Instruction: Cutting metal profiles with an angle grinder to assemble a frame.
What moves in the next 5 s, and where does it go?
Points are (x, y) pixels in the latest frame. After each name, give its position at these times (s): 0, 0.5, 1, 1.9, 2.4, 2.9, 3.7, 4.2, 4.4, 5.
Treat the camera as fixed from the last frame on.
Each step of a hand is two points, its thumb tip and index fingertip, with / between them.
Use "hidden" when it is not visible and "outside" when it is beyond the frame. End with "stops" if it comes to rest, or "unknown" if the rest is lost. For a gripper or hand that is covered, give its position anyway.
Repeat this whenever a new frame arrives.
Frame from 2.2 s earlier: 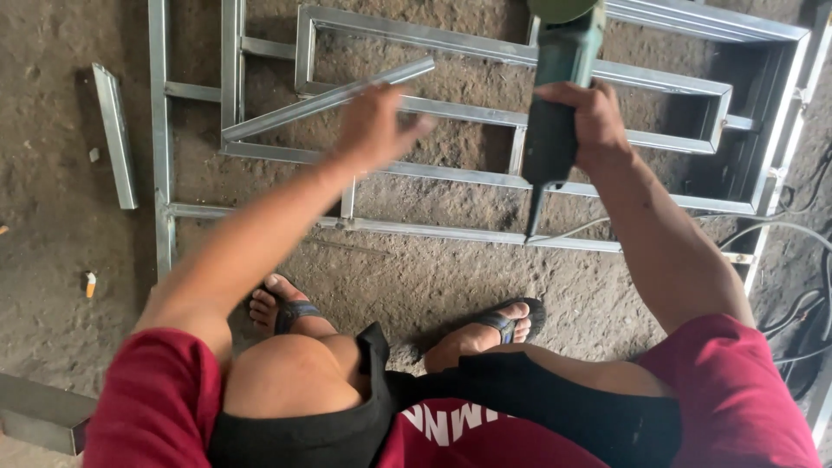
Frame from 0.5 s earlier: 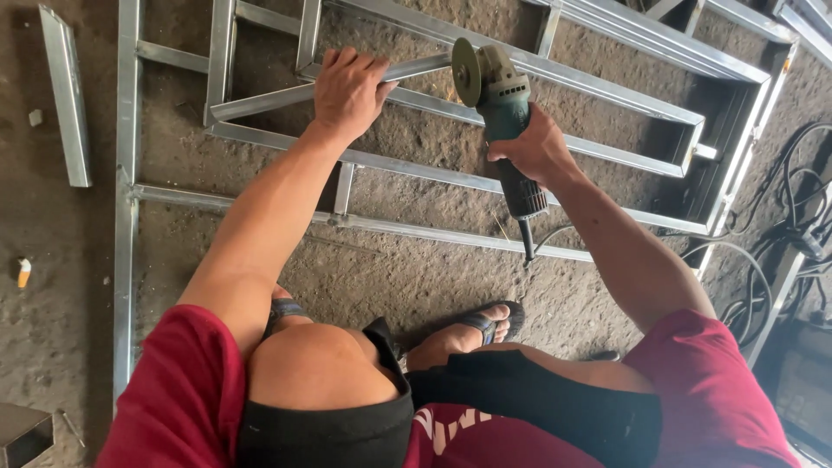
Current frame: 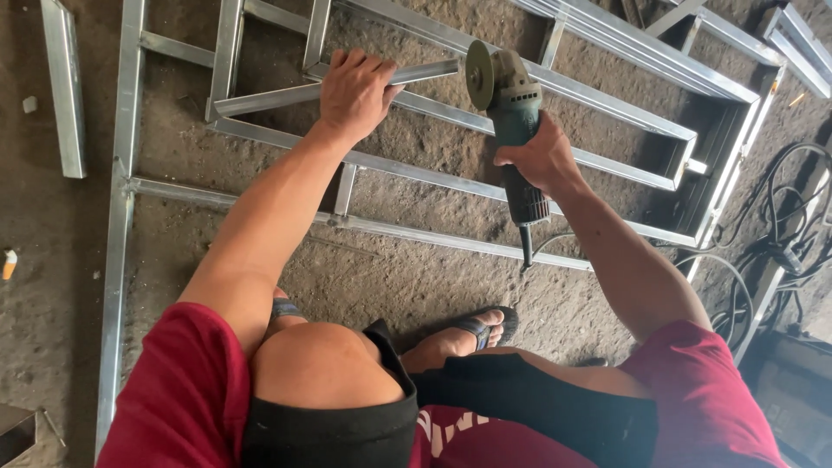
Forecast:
teal angle grinder: (516, 127) (510, 136) (511, 130) (513, 132) (512, 123) (513, 119) (537, 138) (522, 134) (524, 128) (523, 125)
mitered silver metal profile: (337, 88) (337, 89) (335, 86) (334, 87) (332, 87) (336, 89) (336, 82) (331, 78) (329, 79) (321, 77)
right hand: (495, 160)/(518, 128) (491, 163)/(510, 133) (492, 162)/(508, 130) (495, 164)/(509, 136) (490, 129)/(506, 127) (499, 155)/(514, 117) (527, 172)/(532, 132) (514, 167)/(520, 130) (514, 163)/(521, 125) (513, 160)/(523, 118)

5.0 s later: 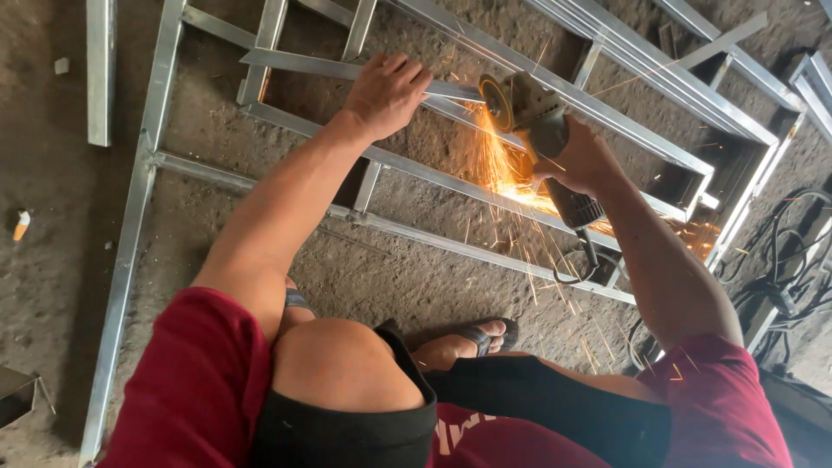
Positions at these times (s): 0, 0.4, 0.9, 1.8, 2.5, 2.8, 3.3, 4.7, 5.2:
teal angle grinder: (550, 143) (551, 141) (549, 137) (562, 132) (555, 139) (578, 126) (545, 135) (526, 114) (531, 114)
mitered silver metal profile: (361, 74) (363, 73) (363, 72) (364, 80) (361, 85) (371, 109) (389, 143) stops
left hand: (421, 94)/(427, 72) (421, 90)/(427, 73) (421, 92)/(425, 73) (421, 88)/(426, 74) (429, 88)/(423, 71) (438, 87)/(442, 67) (433, 121)/(425, 97) (426, 116)/(429, 88) (432, 114)/(432, 89)
right hand: (536, 177)/(550, 136) (537, 173)/(548, 130) (538, 171)/(547, 135) (547, 167)/(567, 120) (537, 167)/(561, 124) (554, 157)/(594, 113) (519, 165)/(558, 112) (525, 151)/(542, 97) (518, 155)/(544, 101)

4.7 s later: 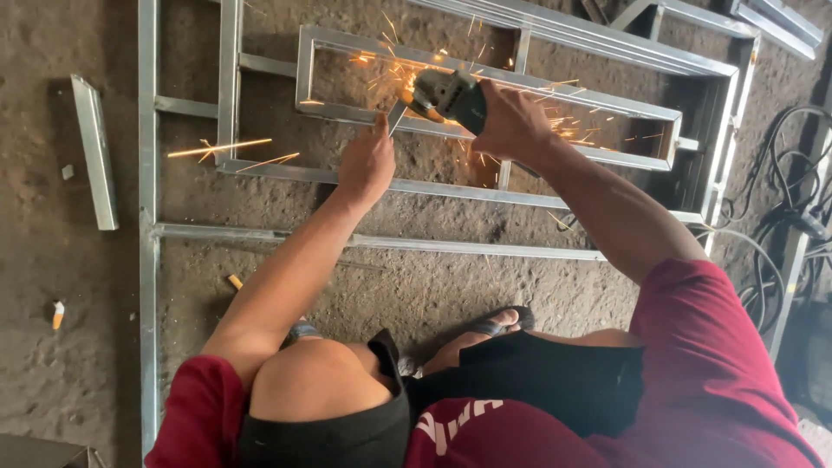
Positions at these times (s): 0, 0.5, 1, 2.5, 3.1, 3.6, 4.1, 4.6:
teal angle grinder: (471, 110) (475, 110) (544, 119) (556, 111) (543, 119) (543, 128) (541, 133) (508, 137)
mitered silver metal profile: (364, 169) (362, 168) (375, 141) (260, 82) (260, 89) (294, 113) (348, 92) (387, 143)
left hand: (384, 136)/(381, 112) (389, 134)/(384, 112) (397, 134)/(382, 99) (193, 55)/(215, 62) (205, 88)/(232, 79) (313, 107)/(315, 124) (366, 91)/(373, 50) (394, 145)/(388, 95)
right hand: (480, 143)/(480, 92) (474, 149)/(484, 95) (527, 154)/(552, 100) (537, 135)/(549, 113) (525, 145)/(534, 124) (512, 152)/(531, 133) (522, 157)/(536, 130) (492, 170)/(507, 123)

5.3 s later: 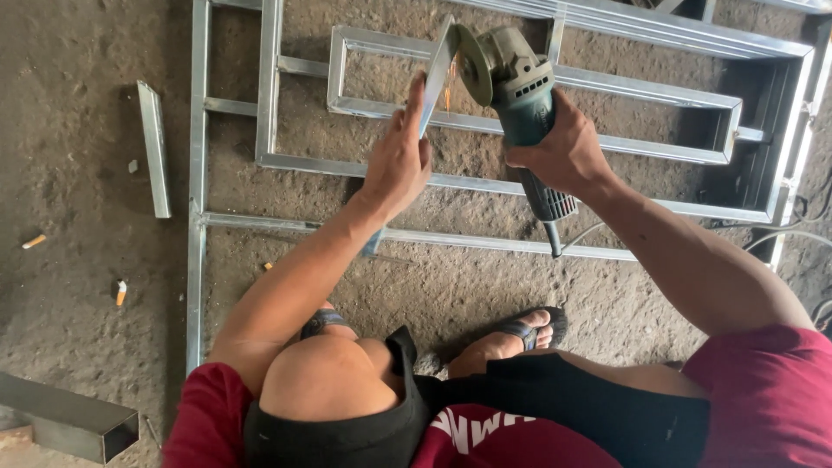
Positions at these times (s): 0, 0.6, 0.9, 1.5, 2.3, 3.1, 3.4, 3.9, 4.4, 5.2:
teal angle grinder: (526, 124) (548, 78) (553, 84) (599, 102) (591, 123) stops
mitered silver metal profile: (411, 134) (470, 188) (479, 194) (291, 98) (269, 58) (267, 63) (269, 64) stops
left hand: (423, 138)/(416, 81) (514, 176)/(489, 172) (515, 180)/(497, 186) (324, 78)/(298, 66) (274, 44)/(268, 47) (265, 82)/(268, 84) (266, 80)/(270, 84) (272, 80)/(274, 82) (272, 75)/(274, 78) (264, 82)/(267, 84)
right hand: (509, 153)/(530, 110) (524, 96)/(536, 85) (536, 95)/(548, 87) (592, 116)/(588, 115) (580, 124)/(588, 122) stops

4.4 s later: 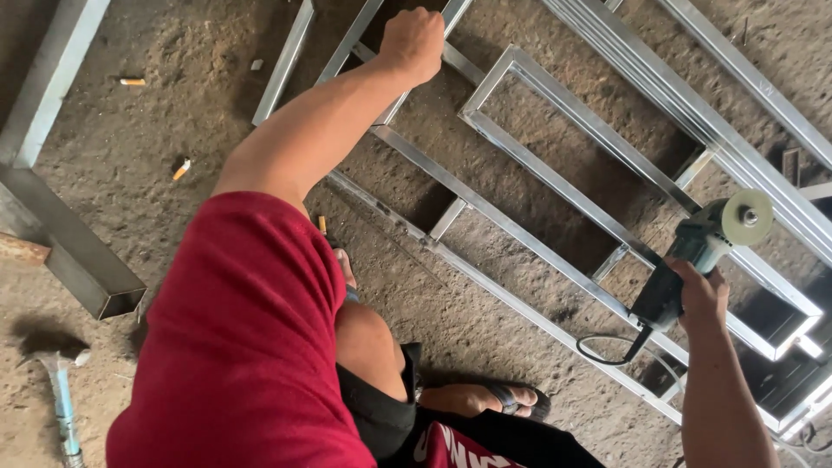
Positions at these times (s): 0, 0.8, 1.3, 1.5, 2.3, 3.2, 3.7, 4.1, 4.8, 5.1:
left hand: (425, 49)/(426, 54) (415, 52)/(418, 58) (450, 52)/(432, 46) (464, 20)/(460, 3) (456, 18)/outside (443, 17)/outside (441, 25)/(445, 2) (439, 31)/(445, 6) (445, 36)/(435, 34) (446, 34)/(425, 40)
right hand: (672, 259)/(684, 257) (672, 262)/(687, 259) (676, 262)/(691, 256) (678, 262)/(692, 259) (676, 263)/(691, 255) (675, 261)/(691, 254) (677, 261)/(696, 258) (674, 262)/(690, 255) (677, 257)/(706, 258) (675, 260)/(692, 253)

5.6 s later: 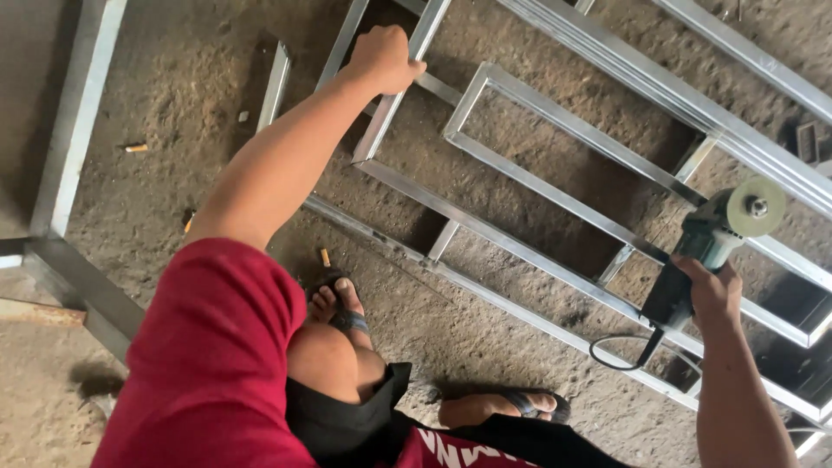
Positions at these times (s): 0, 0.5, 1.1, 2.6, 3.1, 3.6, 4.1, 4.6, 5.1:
mitered silver metal profile: (402, 75) (398, 81) (402, 83) (420, 61) (415, 62) (414, 57) (416, 55) (418, 57) (410, 61)
left hand: (423, 64)/(394, 68) (396, 111)/(374, 110) (402, 114)/(383, 115) (424, 50)/(413, 33) (435, 54)/(414, 35) (423, 60)/(406, 48) (426, 55)/(410, 52) (428, 54)/(415, 55) (402, 78)/(396, 68)
right hand: (679, 258)/(697, 246) (678, 256)/(696, 248) (678, 256)/(698, 248) (677, 256)/(717, 273) stops

